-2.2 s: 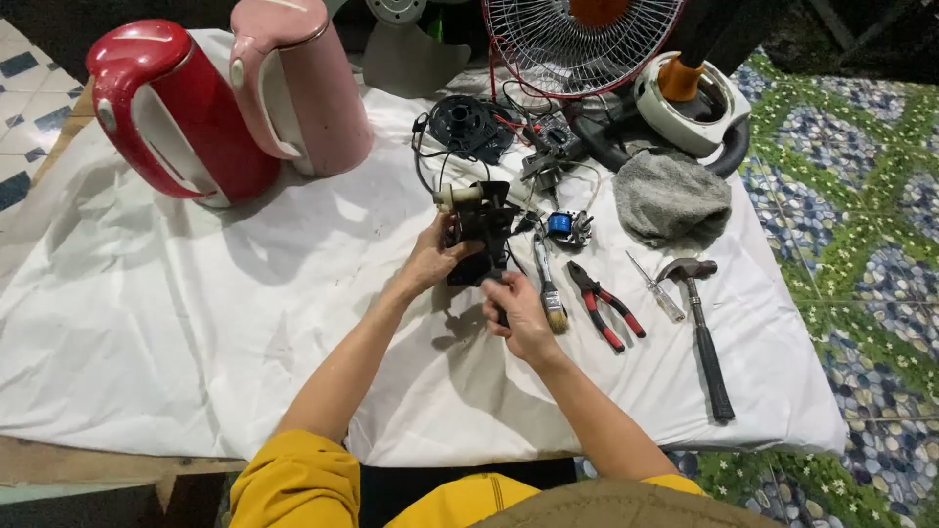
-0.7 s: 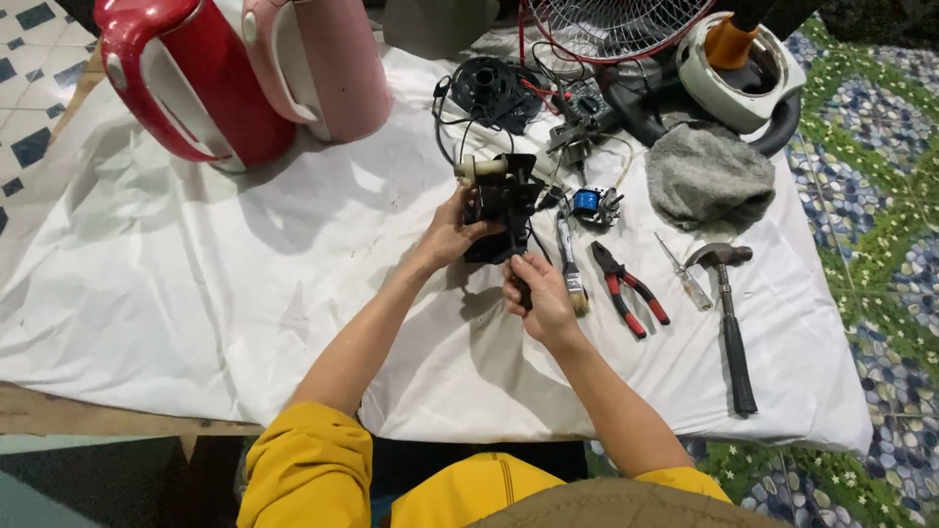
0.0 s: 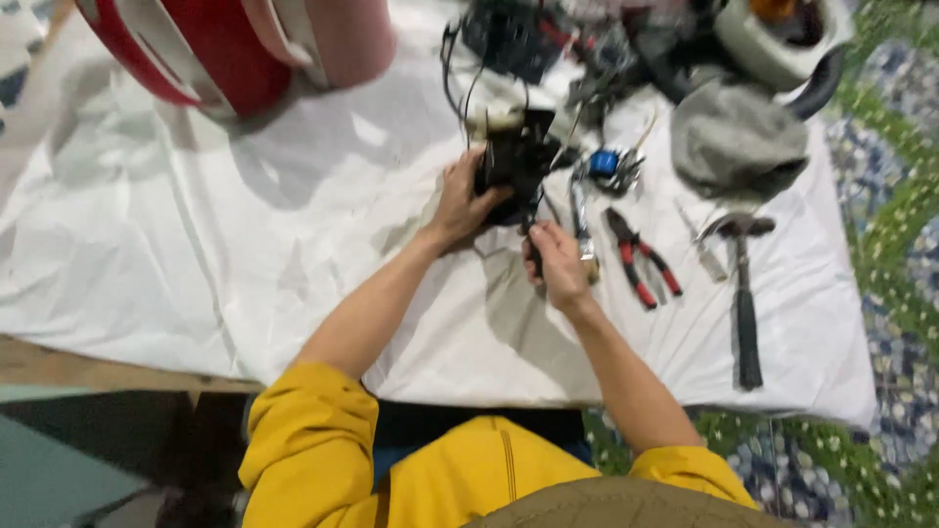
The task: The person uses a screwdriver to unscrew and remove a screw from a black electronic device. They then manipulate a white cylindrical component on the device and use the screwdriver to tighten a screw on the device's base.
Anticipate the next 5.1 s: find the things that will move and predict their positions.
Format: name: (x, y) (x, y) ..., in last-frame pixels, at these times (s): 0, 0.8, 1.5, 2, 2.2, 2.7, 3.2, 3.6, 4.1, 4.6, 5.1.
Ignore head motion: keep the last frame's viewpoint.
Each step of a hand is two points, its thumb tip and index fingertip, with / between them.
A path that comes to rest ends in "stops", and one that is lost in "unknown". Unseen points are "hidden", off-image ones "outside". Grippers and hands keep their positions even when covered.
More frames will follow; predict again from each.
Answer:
black device with white cylindrical part: (515, 164) (513, 148) (515, 152) (516, 153) (518, 153) stops
left hand: (510, 193)/(492, 150) (509, 163)/(491, 141) (509, 169)/(493, 147) (510, 171)/(495, 150) (510, 170)/(496, 150) (510, 170)/(495, 147) (511, 169)/(497, 147) (510, 167)/(497, 150) (508, 165)/(497, 154) stops
right hand: (531, 229)/(526, 234) (532, 245)/(539, 227) (534, 239)/(546, 230) (526, 229)/(533, 231) (524, 243)/(546, 236) (519, 234)/(541, 227) (541, 231)/(530, 243) (535, 234)/(541, 238) (536, 234)/(551, 231) (514, 235)/(522, 230) (507, 235)/(513, 234)

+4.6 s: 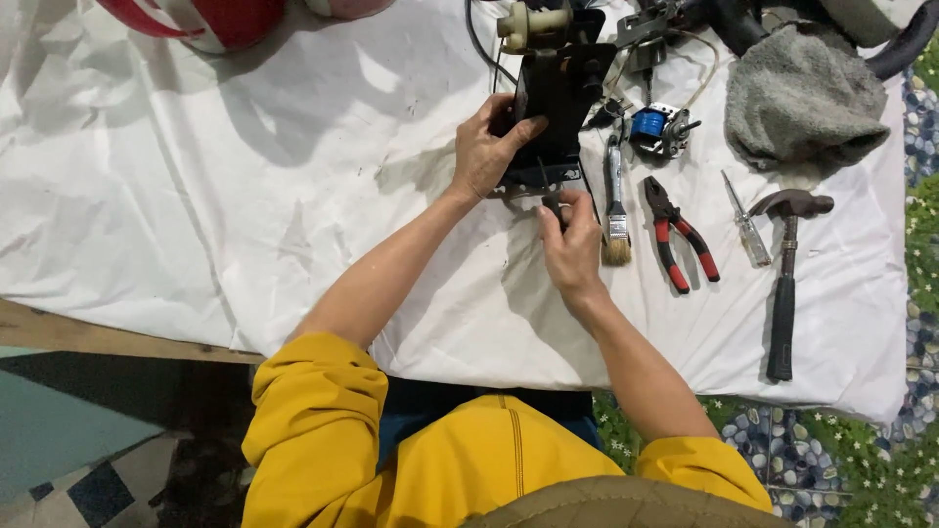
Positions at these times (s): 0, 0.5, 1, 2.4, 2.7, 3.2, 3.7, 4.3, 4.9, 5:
black-handled screwdriver: (553, 207) (547, 205) (549, 205) (546, 205) (546, 204) (536, 205) (535, 220) stops
right hand: (543, 205)/(552, 199) (535, 203)/(541, 202) (538, 203)/(548, 200) (536, 203)/(545, 202) (537, 203)/(546, 204) (530, 191)/(535, 196) (539, 196)/(537, 209) (538, 197)/(533, 206) stops

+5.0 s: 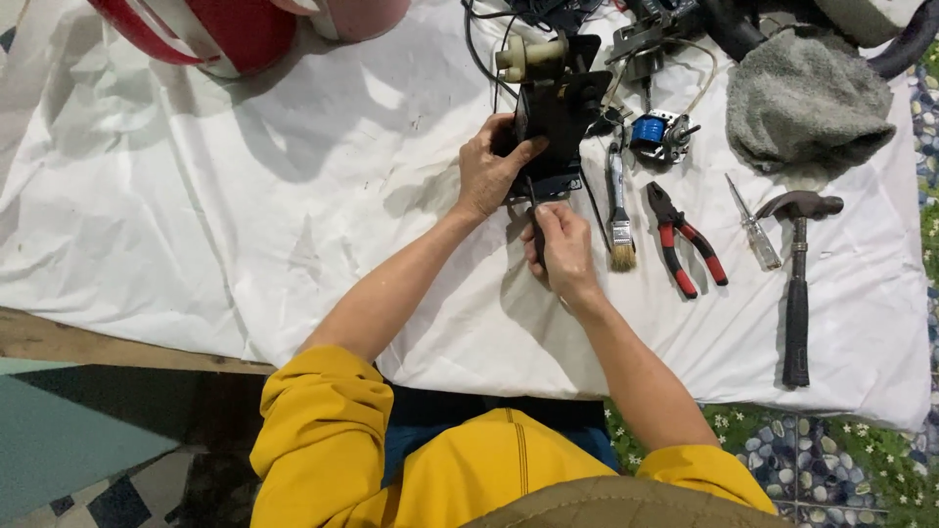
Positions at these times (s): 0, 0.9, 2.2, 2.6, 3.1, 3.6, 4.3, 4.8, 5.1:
black device with white cylindrical part: (555, 119) (553, 117) (553, 116) (554, 119) (554, 119) (545, 93) (552, 104) stops
black-handled screwdriver: (537, 227) (540, 218) (539, 217) (543, 218) (544, 218) (576, 202) stops
left hand: (540, 139)/(523, 122) (541, 139)/(524, 121) (542, 139)/(522, 121) (543, 142)/(522, 123) (546, 139)/(525, 122) (532, 118)/(519, 113) (540, 125)/(520, 118) stops
right hand: (541, 206)/(531, 215) (528, 216)/(546, 208) (535, 209)/(538, 215) (528, 219)/(551, 210) (526, 223)/(552, 204) (566, 206)/(574, 190) stops

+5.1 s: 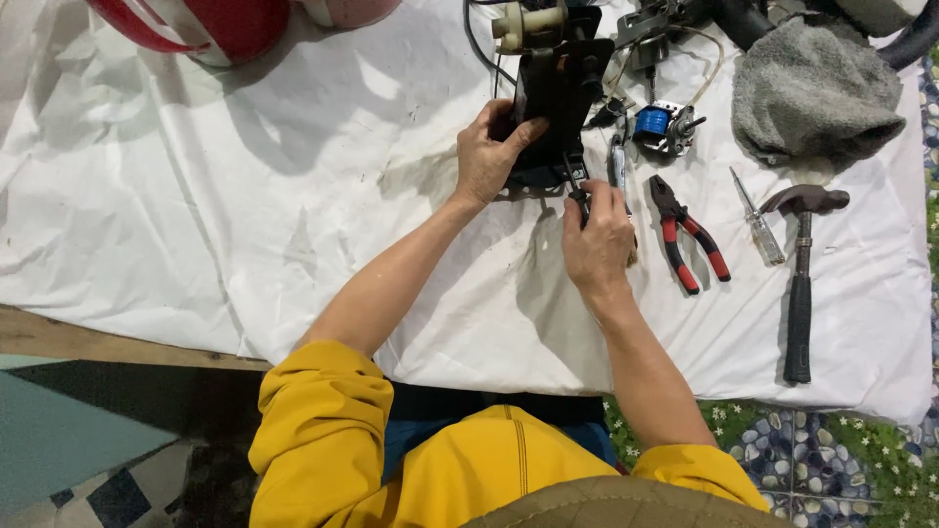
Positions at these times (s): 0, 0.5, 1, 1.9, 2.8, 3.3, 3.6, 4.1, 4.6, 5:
black device with white cylindrical part: (555, 95) (555, 96) (554, 96) (556, 103) (546, 122) (543, 114) (537, 136) (544, 150) (543, 162) (543, 163)
black-handled screwdriver: (581, 201) (578, 203) (574, 217) (577, 206) (630, 178) (624, 174) (622, 188) (646, 208) stops
left hand: (543, 121)/(521, 111) (542, 121)/(524, 109) (544, 122)/(525, 110) (545, 127)/(529, 112) (583, 156)/(517, 103) (576, 145)/(518, 88) (558, 187)/(530, 93) (542, 207)/(529, 137) (535, 218)/(538, 139) (535, 217)/(538, 137)
right hand: (572, 202)/(583, 185) (580, 186)/(578, 191) (572, 191)/(568, 199) (565, 193)/(590, 189) (620, 177)/(638, 170) (614, 174)/(634, 169) (608, 175)/(637, 172) (572, 161)/(566, 175) (566, 179)/(571, 179) (563, 183)/(565, 184)

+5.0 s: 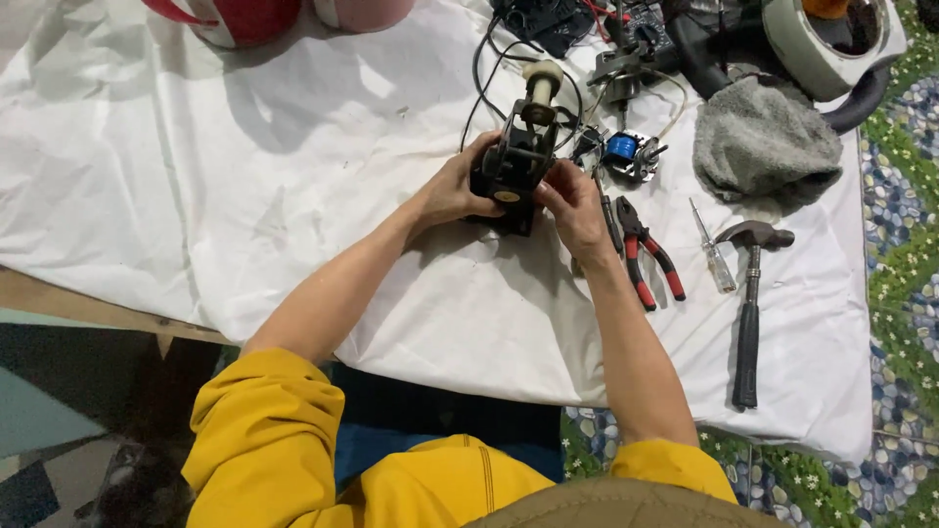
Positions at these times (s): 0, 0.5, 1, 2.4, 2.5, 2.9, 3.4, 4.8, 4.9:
right hand: (532, 183)/(534, 185) (532, 181)/(535, 178) (539, 178)/(538, 179) (543, 180)/(545, 184) (540, 180)/(541, 176) (535, 185)/(537, 185) (546, 176)/(535, 188) stops

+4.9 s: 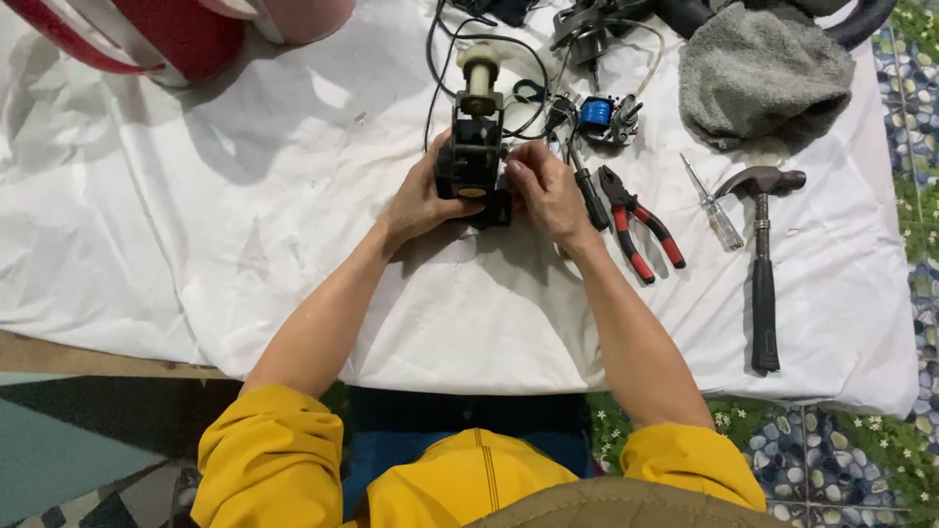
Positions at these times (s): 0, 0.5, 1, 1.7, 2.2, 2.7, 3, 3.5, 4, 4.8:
right hand: (513, 160)/(507, 161) (504, 173)/(501, 158) (504, 172)/(503, 166) (505, 173)/(506, 177) (508, 171)/(510, 181) (507, 168)/(510, 178) (505, 161)/(502, 182) (516, 159)/(509, 182) (511, 169)/(504, 156) (505, 164)/(503, 179)

